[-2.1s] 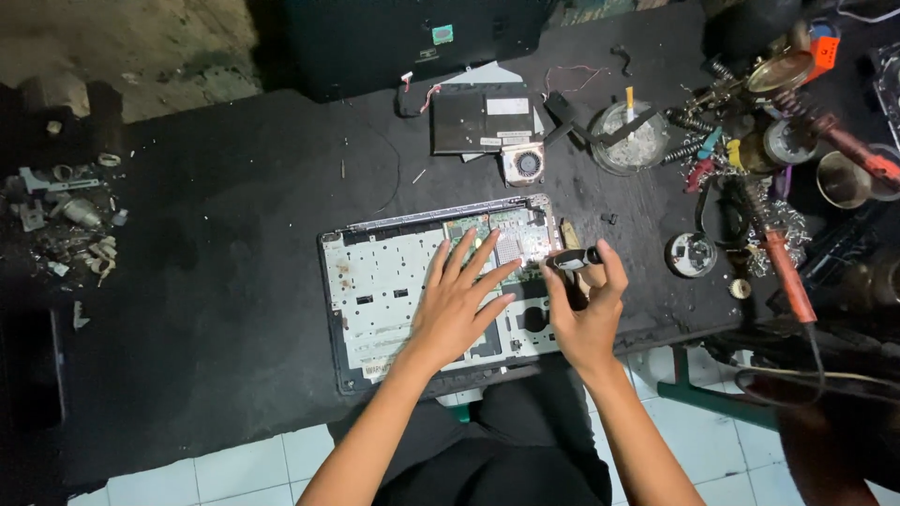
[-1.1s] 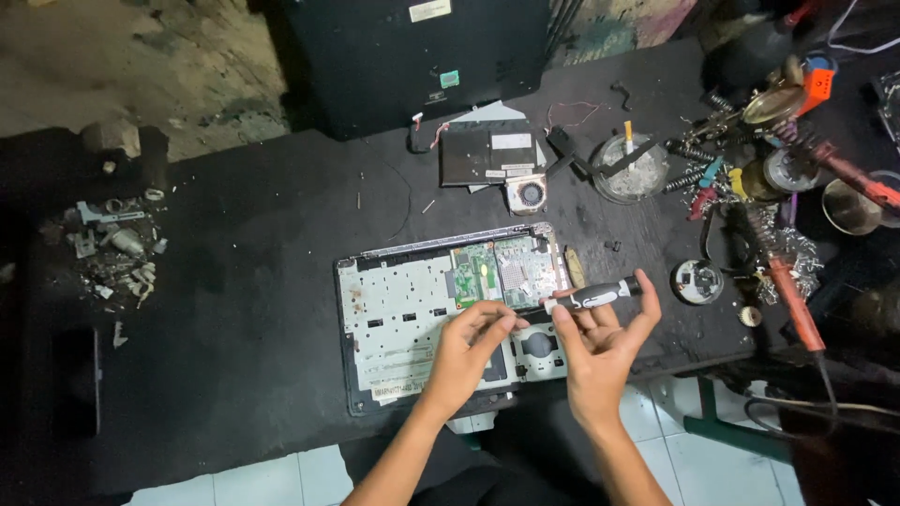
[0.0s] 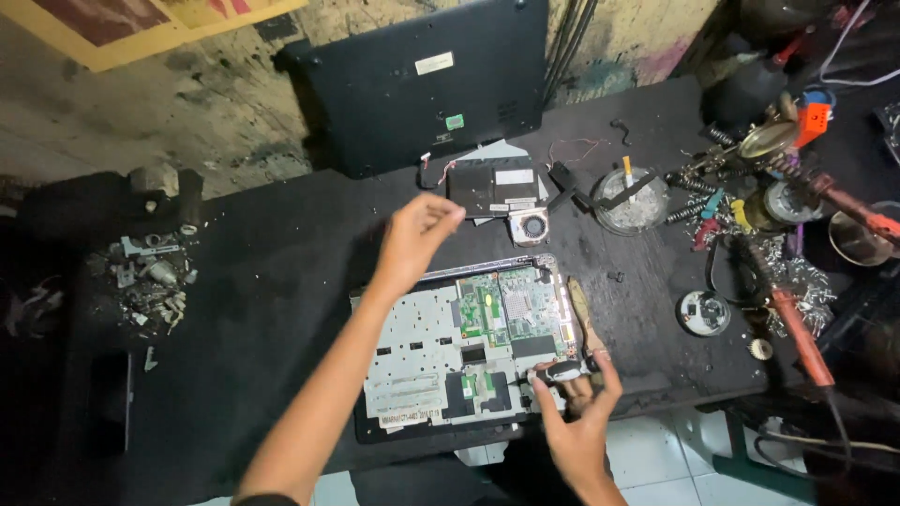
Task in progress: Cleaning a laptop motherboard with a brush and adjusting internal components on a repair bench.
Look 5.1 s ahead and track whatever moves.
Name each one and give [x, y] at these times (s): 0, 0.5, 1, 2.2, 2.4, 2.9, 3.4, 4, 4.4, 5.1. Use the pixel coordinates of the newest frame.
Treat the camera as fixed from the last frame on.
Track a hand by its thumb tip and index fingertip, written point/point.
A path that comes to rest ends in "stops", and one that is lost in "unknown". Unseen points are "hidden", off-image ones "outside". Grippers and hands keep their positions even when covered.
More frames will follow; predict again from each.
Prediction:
black and silver screwdriver: [558, 372] [558, 373] [559, 374] [527, 266] [527, 265] [525, 264] [509, 279] stops
left hand: [461, 214]/[460, 212] [466, 173]/[465, 180] [461, 169]/[467, 175] [524, 375]/[513, 339] [522, 373]/[514, 337] [521, 371]/[515, 335] [521, 371]/[517, 336] [522, 372]/[513, 344] [522, 372]/[518, 339] [521, 373]/[517, 330]
right hand: [536, 390]/[595, 352] [533, 395]/[590, 353] [536, 394]/[588, 354] [508, 278]/[540, 246] [510, 276]/[540, 245] [508, 274]/[540, 242] [504, 288]/[508, 266] [496, 282]/[514, 262] [502, 288]/[520, 261] [504, 284]/[518, 258]

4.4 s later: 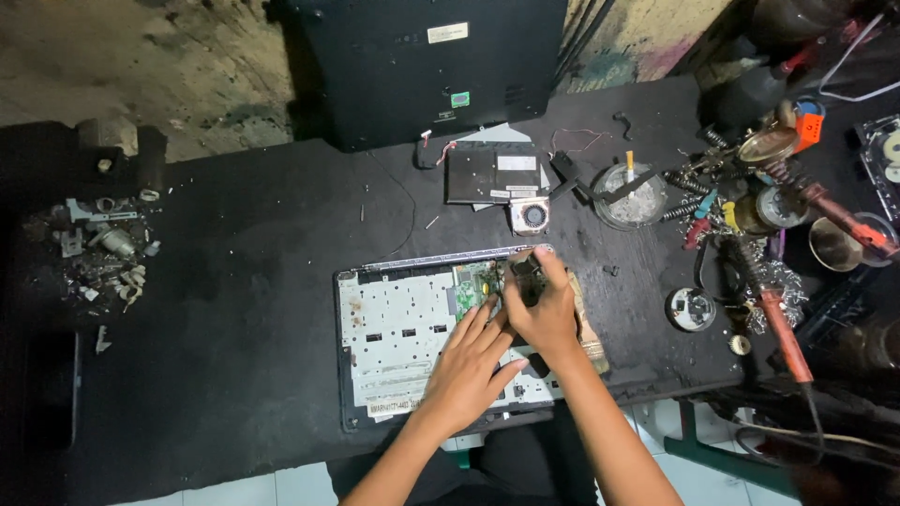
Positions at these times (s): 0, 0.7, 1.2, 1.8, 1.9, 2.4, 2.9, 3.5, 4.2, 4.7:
black and silver screwdriver: [523, 261] [521, 265] [524, 263] [562, 250] [552, 250] [546, 247] [526, 260] [558, 248] [593, 302] [620, 343]
left hand: [526, 363]/[520, 328] [526, 364]/[522, 319] [525, 363]/[517, 326] [522, 352]/[518, 317] [526, 357]/[521, 325] [527, 362]/[519, 333] [526, 360]/[515, 336] [524, 361]/[522, 331] [512, 328]/[516, 329] [497, 247]/[500, 243]
right hand: [510, 276]/[537, 250] [513, 272]/[537, 246] [504, 268]/[540, 245] [537, 257]/[603, 226] [528, 257]/[591, 220] [524, 260]/[577, 224] [504, 269]/[545, 238] [531, 257]/[592, 225] [561, 309]/[642, 275] [579, 357]/[659, 319]

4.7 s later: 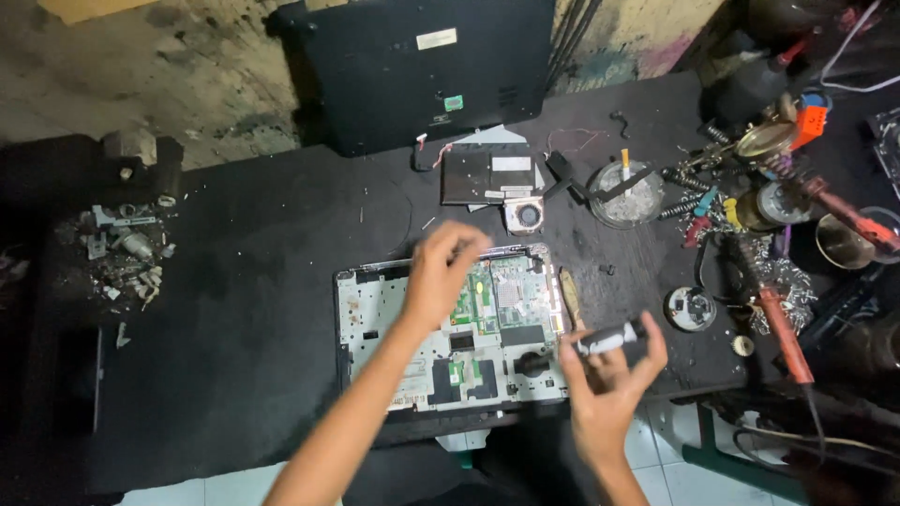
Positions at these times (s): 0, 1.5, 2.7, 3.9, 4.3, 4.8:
black and silver screwdriver: [605, 340] [589, 313] stops
wooden-handled paintbrush: [574, 309] [574, 309] [507, 372] [508, 394] [524, 381] [523, 393]
small grey metal heatsink plate: [509, 294] [512, 291] [490, 374] [483, 369] stops
left hand: [484, 245]/[488, 242] [510, 304]/[515, 280] [499, 401]/[499, 355] [488, 398]/[483, 348] [487, 397]/[481, 348] [467, 376]/[486, 342]
right hand: [563, 353]/[644, 316] [594, 325]/[617, 308] [515, 400]/[533, 354] [498, 391]/[506, 379] [519, 377]/[535, 366] [510, 385]/[524, 378]

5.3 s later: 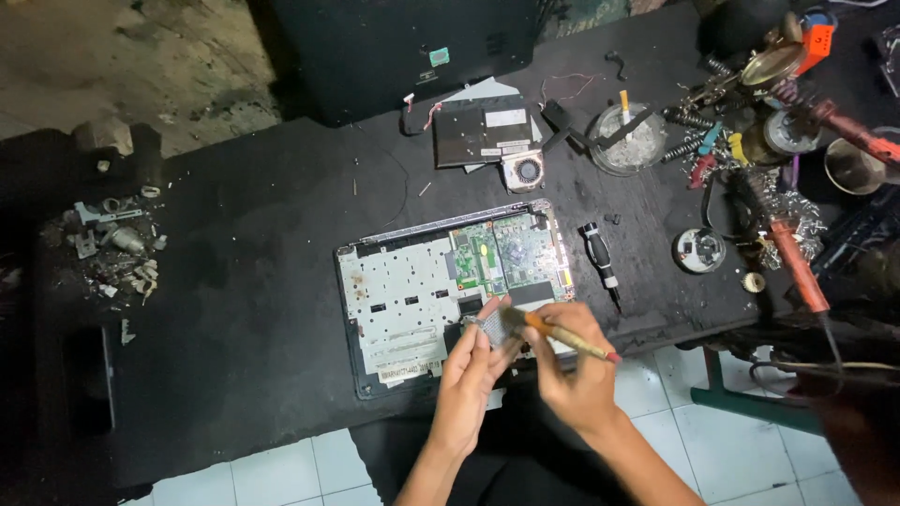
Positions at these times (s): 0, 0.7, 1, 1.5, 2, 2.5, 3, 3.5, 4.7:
wooden-handled paintbrush: [554, 332] [556, 340] [555, 338] [554, 327] [558, 321] [588, 354] [529, 375] [538, 365] [537, 381]
small grey metal heatsink plate: [495, 327] [491, 328] [491, 325] [493, 330] [489, 330] [469, 347] [483, 355] [481, 359] [490, 361]
left hand: [484, 336]/[498, 300] [477, 334]/[495, 297] [472, 335]/[495, 299] [452, 339]/[498, 301] [448, 335]/[491, 301] [457, 322]/[490, 308] [445, 325]/[510, 299] [444, 323]/[513, 298] [436, 318]/[524, 291]
right hand: [532, 331]/[541, 319] [528, 343]/[543, 332] [526, 342]/[540, 328] [528, 336]/[535, 320] [532, 320]/[538, 308] [554, 360]/[574, 341] [506, 378]/[508, 364] [513, 369]/[513, 364] [515, 382]/[517, 369]

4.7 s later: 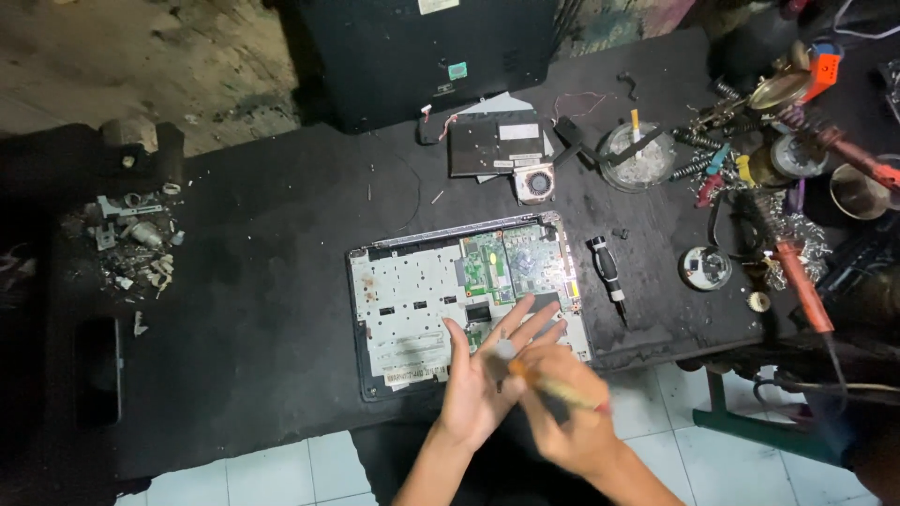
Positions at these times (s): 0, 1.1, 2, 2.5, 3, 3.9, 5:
wooden-handled paintbrush: [544, 384] [545, 359] [566, 355] [569, 354] [564, 327] [594, 330] [585, 357]
small grey metal heatsink plate: [498, 363] [497, 349] [498, 343] [476, 350] [472, 344] [474, 339] [478, 340]
left hand: [447, 318]/[533, 296] [444, 308]/[534, 297] [465, 309]/[505, 315] [467, 315]/[477, 329] [447, 320]/[491, 312] [502, 339]/[501, 294] [449, 311]/[502, 304]
right hand: [522, 384]/[525, 372] [532, 354]/[534, 349] [533, 360]/[545, 344] [537, 362]/[546, 344] [536, 337]/[547, 321] [561, 333]/[579, 319] [548, 364]/[573, 342]

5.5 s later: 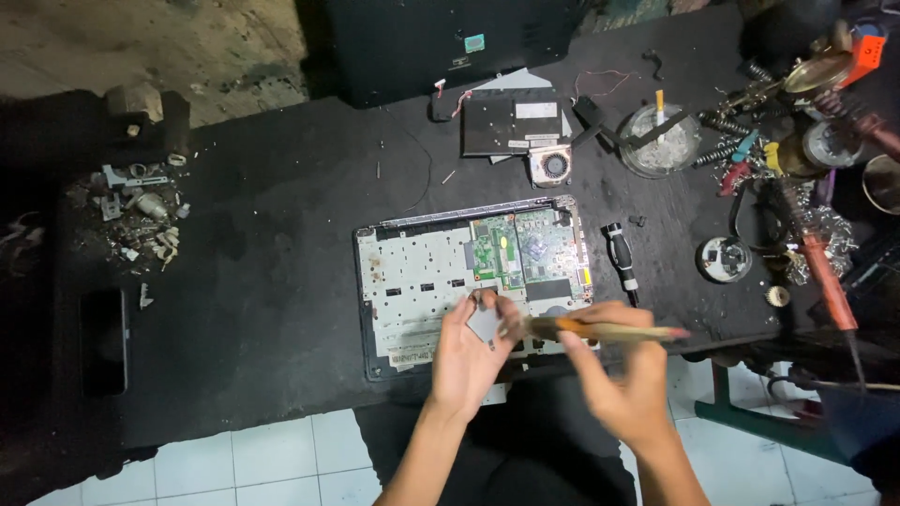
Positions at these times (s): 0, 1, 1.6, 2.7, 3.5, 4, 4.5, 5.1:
wooden-handled paintbrush: [596, 330] [545, 328] [565, 321] [570, 324] [554, 341] [569, 330] [565, 336] [561, 323]
small grey metal heatsink plate: [484, 323] [504, 319] [498, 316] [498, 313] [500, 314] [505, 316] [500, 312] [505, 322]
left hand: [468, 299]/[491, 310] [459, 304]/[518, 284] [445, 311]/[503, 295] [446, 318]/[519, 278] [480, 309]/[505, 295] [479, 312]/[518, 286] [464, 308]/[515, 280] [464, 312]/[531, 286]
right hand: [565, 338]/[580, 319] [528, 336]/[527, 326] [537, 325]/[546, 308] [539, 321]/[560, 313] [526, 338]/[541, 333] [537, 327]/[560, 318] [539, 335]/[552, 325] [536, 329]/[551, 313]

